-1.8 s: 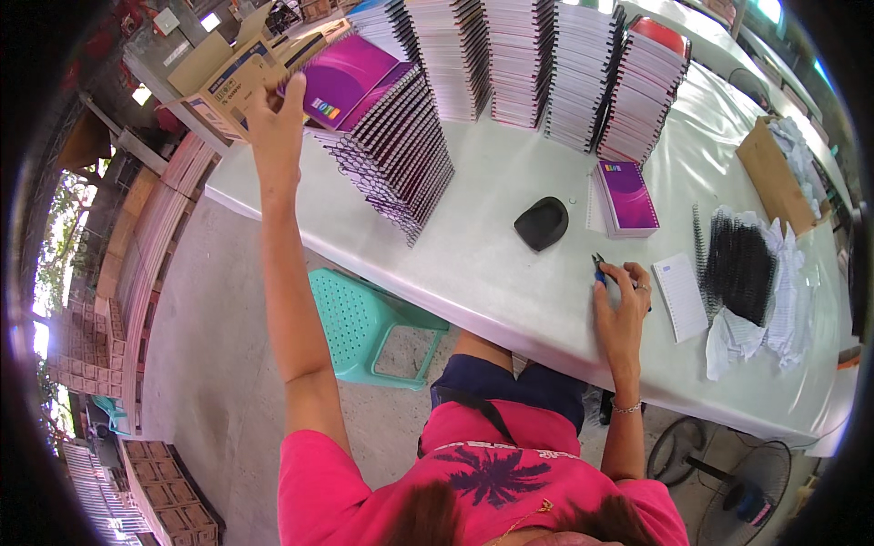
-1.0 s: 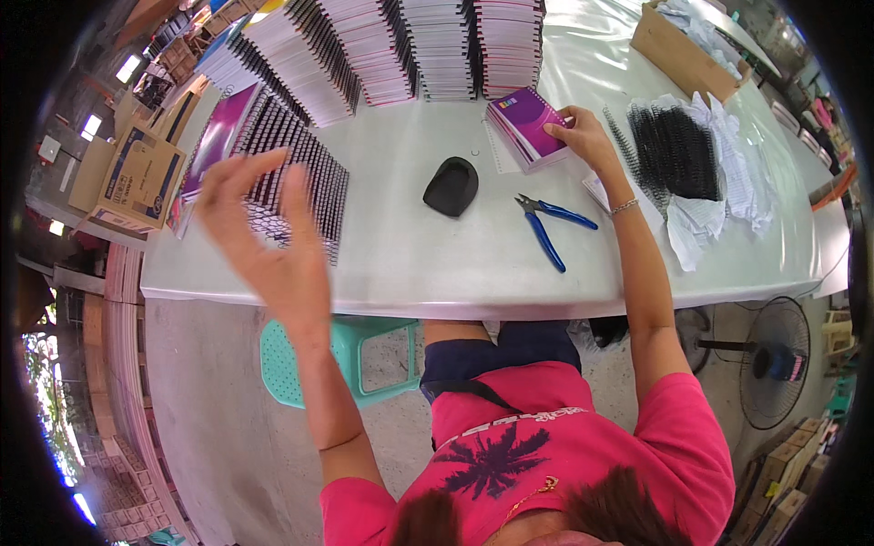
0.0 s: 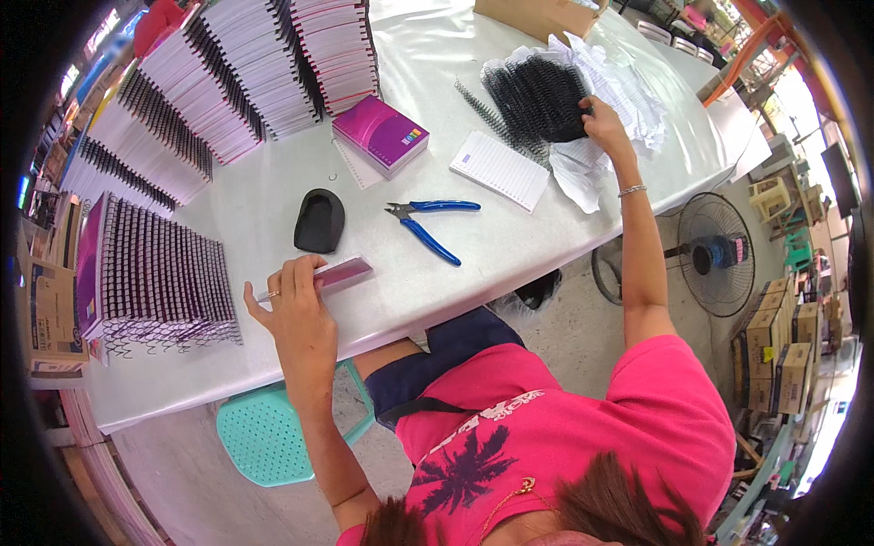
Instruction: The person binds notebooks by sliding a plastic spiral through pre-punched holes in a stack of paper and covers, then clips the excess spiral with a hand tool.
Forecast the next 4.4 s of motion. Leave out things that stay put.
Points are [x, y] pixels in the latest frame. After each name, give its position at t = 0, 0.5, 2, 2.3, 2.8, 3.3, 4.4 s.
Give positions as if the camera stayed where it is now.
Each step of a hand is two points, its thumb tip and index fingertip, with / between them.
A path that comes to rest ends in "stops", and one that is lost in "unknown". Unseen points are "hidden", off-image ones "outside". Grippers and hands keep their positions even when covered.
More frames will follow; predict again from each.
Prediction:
black spiral coil: hidden hidden [610, 97] [549, 136] [403, 243] stops
left hand: [312, 282]/[315, 263] [373, 263]/[325, 259] [357, 252]/[328, 255] [337, 262]/[318, 260] [212, 302]/[194, 255] unknown
right hand: [580, 115]/[581, 105] [587, 112]/[593, 120] [628, 82]/[614, 74] [429, 144]/[424, 127] [357, 261]/[350, 249] [361, 256]/[350, 244] [359, 255]/[350, 241]

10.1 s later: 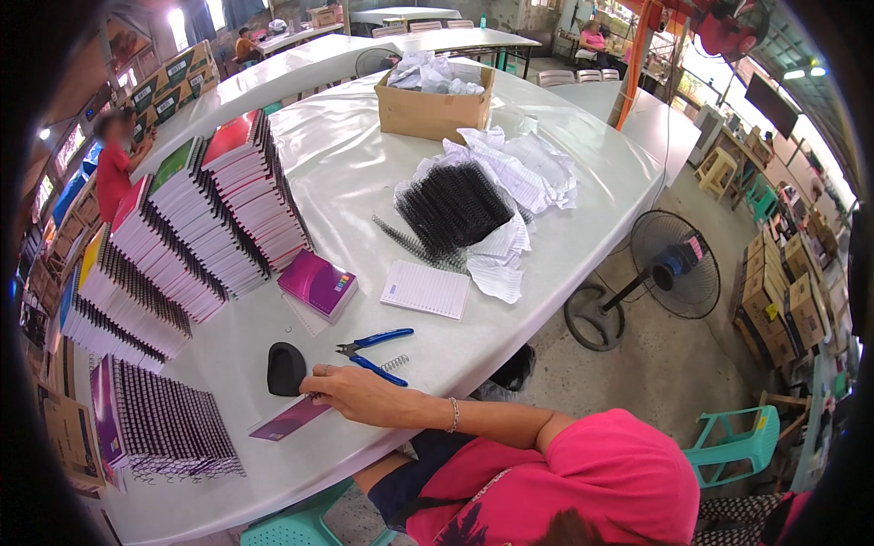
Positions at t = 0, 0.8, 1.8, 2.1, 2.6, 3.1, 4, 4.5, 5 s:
black spiral coil: [359, 375] [360, 376] [360, 375] [362, 376] [360, 376] [367, 369] [367, 368] [362, 357] [358, 359]
left hand: outside/[403, 545] outside outside/[424, 536] [379, 495]/[364, 468] [312, 407]/[293, 385] [321, 404]/[296, 387] [323, 395]/[302, 391] [321, 392]/[300, 390] [324, 396]/[307, 394]
right hand: [317, 400]/[306, 391] [316, 399]/[306, 390] [320, 400]/[310, 390] [318, 398]/[307, 388] [320, 400]/[305, 386] [324, 393]/[309, 373] [324, 390]/[317, 378] [328, 387]/[314, 381] [332, 389]/[315, 385]

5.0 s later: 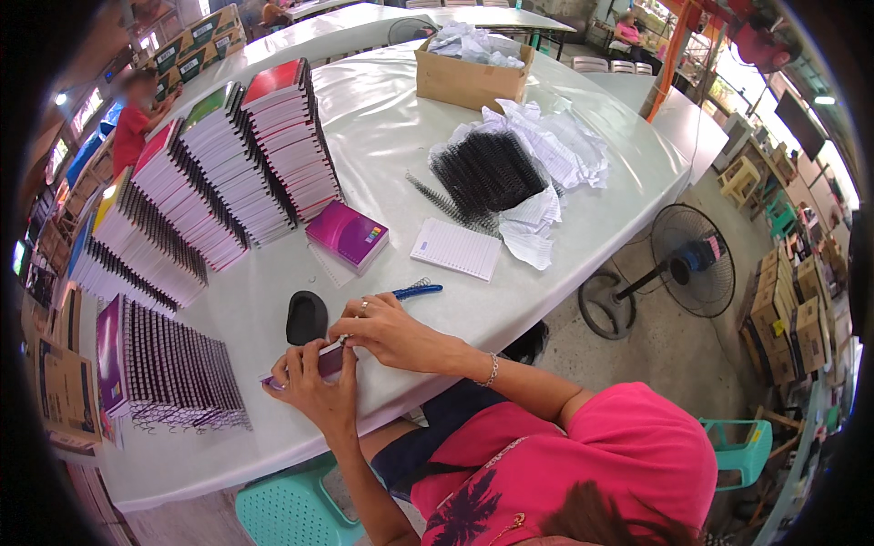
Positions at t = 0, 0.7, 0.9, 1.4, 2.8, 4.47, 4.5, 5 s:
black spiral coil: [384, 313] [384, 314] [387, 321] [382, 316] [385, 310] [375, 357] [377, 356] [369, 339]
black rubber pad: [306, 317] [306, 317] [306, 317] [306, 317] [306, 317] [335, 357] [333, 352] [334, 299]
left hand: [343, 349]/[325, 346] [351, 344]/[328, 337] [351, 342]/[327, 335] [345, 344]/[327, 336] [328, 346]/[290, 348] [330, 371]/[277, 366] stops
right hand: [354, 342]/[336, 337] [358, 334]/[342, 328] [358, 332]/[348, 322] [355, 330]/[348, 320] [343, 329]/[339, 324] [358, 365]/[339, 353] [356, 363]/[339, 351] [343, 325]/[336, 301]

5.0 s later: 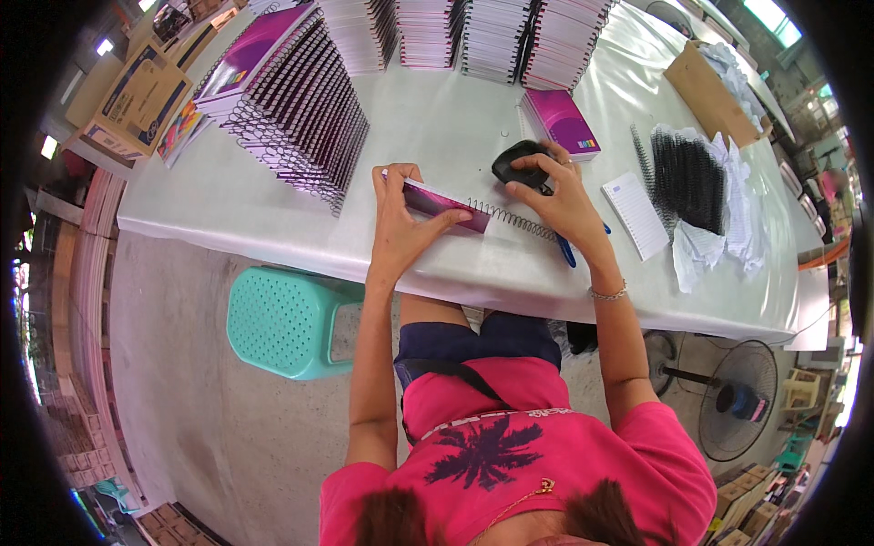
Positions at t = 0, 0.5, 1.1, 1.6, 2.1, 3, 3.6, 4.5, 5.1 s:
purple punched notebook: [441, 203] [437, 208] [435, 209] [448, 215] [453, 215] [452, 218] [446, 216] [459, 214] [459, 209]
black spiral coil: [522, 222] [535, 198] [533, 200] [539, 247] [537, 253] [529, 256] [520, 242] [526, 198] [511, 190]
blue-handled cutters: [567, 242] [567, 242] [567, 242] [567, 242] [567, 242] [567, 242] [567, 242] [567, 242] [640, 226]
black rubber pad: [522, 165] [531, 162] [531, 162] [527, 168] [509, 176] [493, 206] [488, 196] [521, 175] [521, 175]
left hand: [464, 216]/[416, 176] [467, 211]/[418, 187] [462, 213]/[409, 180] [473, 228]/[408, 161] [478, 234]/[420, 163] [470, 233]/[420, 177] [468, 232]/[418, 179] [471, 211]/[421, 181] [466, 210]/[442, 194]
right hand: [508, 192]/[514, 169] [486, 206]/[486, 197] [472, 205]/[473, 198] [526, 197]/[531, 159] [504, 211]/[512, 176] [489, 220]/[495, 211] [487, 215]/[488, 213] [544, 183]/[550, 164] [640, 234]/[637, 200]

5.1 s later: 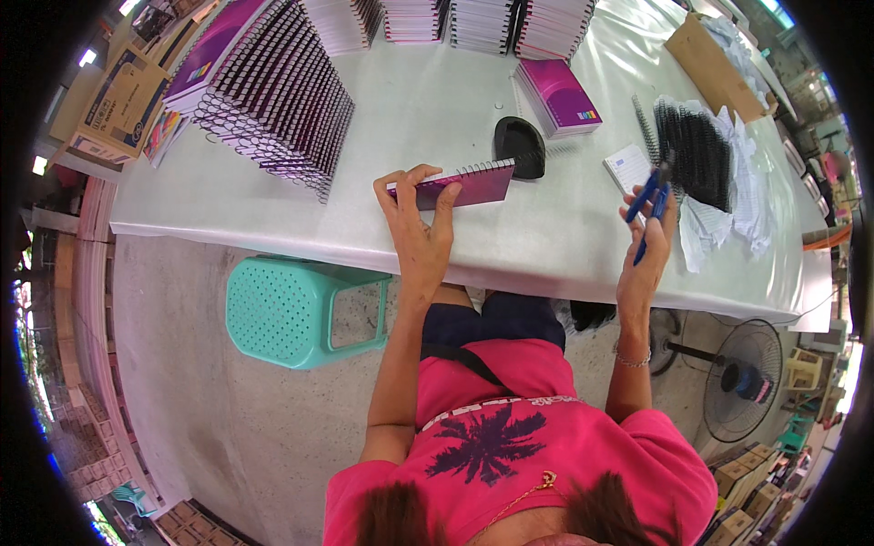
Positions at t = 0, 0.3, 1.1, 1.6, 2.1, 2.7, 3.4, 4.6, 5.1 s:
purple punched notebook: [453, 187] [453, 189] [452, 188] [452, 189] [451, 184] [447, 161] [412, 174] [440, 201] [438, 198]
black spiral coil: [508, 165] [527, 172] [528, 166] [529, 168] [524, 158] [518, 147] [484, 165] [506, 225] [498, 227]
blue-handled cutters: [650, 205] [516, 241] [484, 239] [483, 238] [477, 220] [477, 191] [580, 201] [566, 218] [566, 218]
black rubber pad: [519, 147] [519, 147] [519, 147] [519, 147] [519, 147] [519, 147] [519, 147] [490, 163] [455, 183]
left hand: [461, 187]/[434, 171] [458, 186]/[431, 171] [454, 189]/[434, 175] [451, 191]/[431, 177] [451, 185]/[433, 171] [448, 159]/[434, 147] [413, 170]/[392, 153] [455, 210]/[394, 139] [447, 212]/[406, 142]
right hand: [647, 211]/[643, 175] [542, 217]/[490, 224] [497, 204]/[453, 232] [493, 201]/[460, 233] [493, 195]/[457, 224] [479, 160]/[463, 165] [570, 205]/[580, 182] [488, 172]/[470, 173] [468, 205]/[454, 191]

